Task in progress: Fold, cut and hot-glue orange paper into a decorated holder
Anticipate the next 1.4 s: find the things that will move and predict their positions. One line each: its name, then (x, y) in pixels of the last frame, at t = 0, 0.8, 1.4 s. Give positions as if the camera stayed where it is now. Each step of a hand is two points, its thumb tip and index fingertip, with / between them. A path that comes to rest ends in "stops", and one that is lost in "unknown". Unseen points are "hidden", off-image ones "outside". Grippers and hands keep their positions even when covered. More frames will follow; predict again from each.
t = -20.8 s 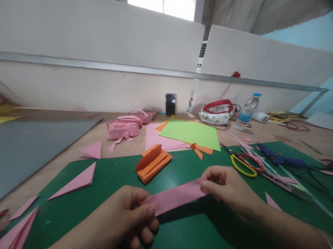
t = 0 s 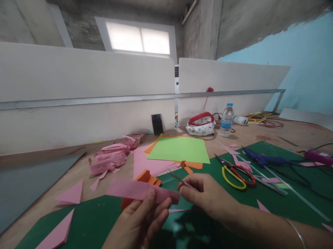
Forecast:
pink paper strip: (142, 191) (133, 192) (132, 192)
small craft knife: (185, 184) (179, 193) (180, 194)
left hand: (162, 193)/(162, 192) (167, 198)/(161, 191) (168, 197)/(161, 192)
right hand: (178, 190)/(181, 198) (179, 199)/(177, 209) (179, 199)/(179, 211)

